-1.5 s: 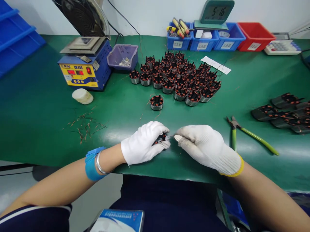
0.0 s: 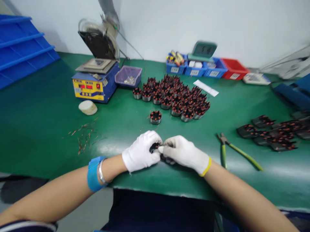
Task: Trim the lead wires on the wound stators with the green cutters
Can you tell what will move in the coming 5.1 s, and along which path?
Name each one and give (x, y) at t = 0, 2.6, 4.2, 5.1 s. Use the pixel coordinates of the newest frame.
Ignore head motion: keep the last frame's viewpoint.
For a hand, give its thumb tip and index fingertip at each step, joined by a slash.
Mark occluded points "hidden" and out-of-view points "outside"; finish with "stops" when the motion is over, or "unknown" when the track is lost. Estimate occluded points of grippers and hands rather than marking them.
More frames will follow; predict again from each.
copper-wound stator: (155, 148) (156, 147) (153, 150) (147, 147)
right hand: (159, 150)/(163, 158) (166, 147)/(168, 150) (168, 152)/(165, 151) (224, 162)/(230, 148)

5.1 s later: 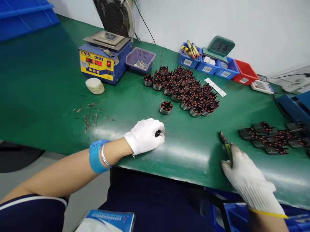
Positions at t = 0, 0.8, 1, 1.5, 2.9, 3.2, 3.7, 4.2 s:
green-handled cutters: (227, 147) (179, 158) (177, 156) (177, 144) (175, 145) (198, 144) (227, 139) (227, 139)
copper-wound stator: (166, 108) (166, 108) (166, 108) (166, 108) (166, 108) (165, 105) (175, 130) (173, 128)
left hand: (160, 135)/(161, 135) (163, 131)/(162, 134) (163, 132)/(162, 134) (154, 107)/(154, 109) (167, 113)/(155, 93) (174, 106)/(154, 85) (185, 143)/(171, 95) (172, 119)/(158, 108)
right hand: (225, 156)/(231, 145) (178, 171)/(168, 143) (173, 169)/(167, 142) (177, 155)/(180, 135) (201, 130)/(205, 119) (167, 159)/(171, 131) (184, 130)/(186, 126) (177, 128)/(177, 129)

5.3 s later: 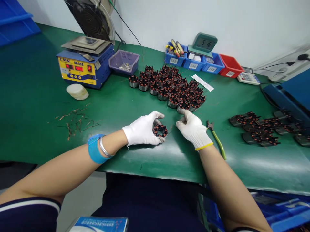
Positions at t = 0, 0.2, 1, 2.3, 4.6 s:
left hand: (164, 140)/(163, 117) (163, 140)/(163, 109) (159, 140)/(167, 117) (165, 138)/(167, 131) unknown
right hand: (176, 123)/(175, 112) (166, 127)/(164, 109) (170, 137)/(167, 135) (178, 132)/(179, 135) unknown

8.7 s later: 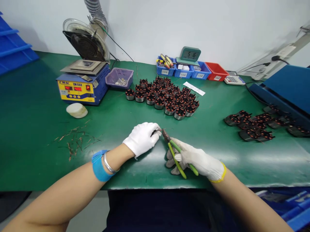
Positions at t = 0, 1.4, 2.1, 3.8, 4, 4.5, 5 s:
green-handled cutters: (174, 151) (183, 145) (183, 145) (256, 151) (266, 148) stops
copper-wound stator: (155, 133) (218, 131) hidden hidden hidden hidden hidden
white paper strip: (194, 88) (194, 88) (194, 88) (194, 88) (194, 88) (194, 86) (201, 91)
right hand: (174, 159)/(165, 140) (208, 136)/(213, 127) (211, 128)/(218, 118) (287, 152)/(288, 143) outside/(304, 134) (201, 94)/(202, 91) (217, 91)/(216, 89)

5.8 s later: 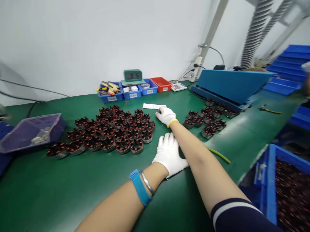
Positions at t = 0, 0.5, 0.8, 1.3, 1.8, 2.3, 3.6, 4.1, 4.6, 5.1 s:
copper-wound stator: (147, 137) (147, 137) (147, 137) (147, 137) (152, 146) (160, 157) (128, 185) (128, 185) (128, 186) (127, 183)
left hand: (189, 159)/(177, 135) (192, 170)/(182, 144) (190, 179)/(178, 153) (189, 179)/(180, 151) (160, 147)/(153, 137) (165, 160)/(158, 159) (135, 194)/(117, 154) (136, 195)/(117, 155) (135, 194)/(117, 154) (132, 192)/(118, 154)
right hand: (155, 113)/(157, 114) (157, 119)/(160, 119) (176, 92)/(167, 103) (157, 123)/(160, 126) (160, 121)/(161, 126) (160, 121)/(161, 125) (138, 146)/(142, 153) (178, 108)/(179, 120) (127, 176)/(136, 170) (142, 167)/(144, 168)

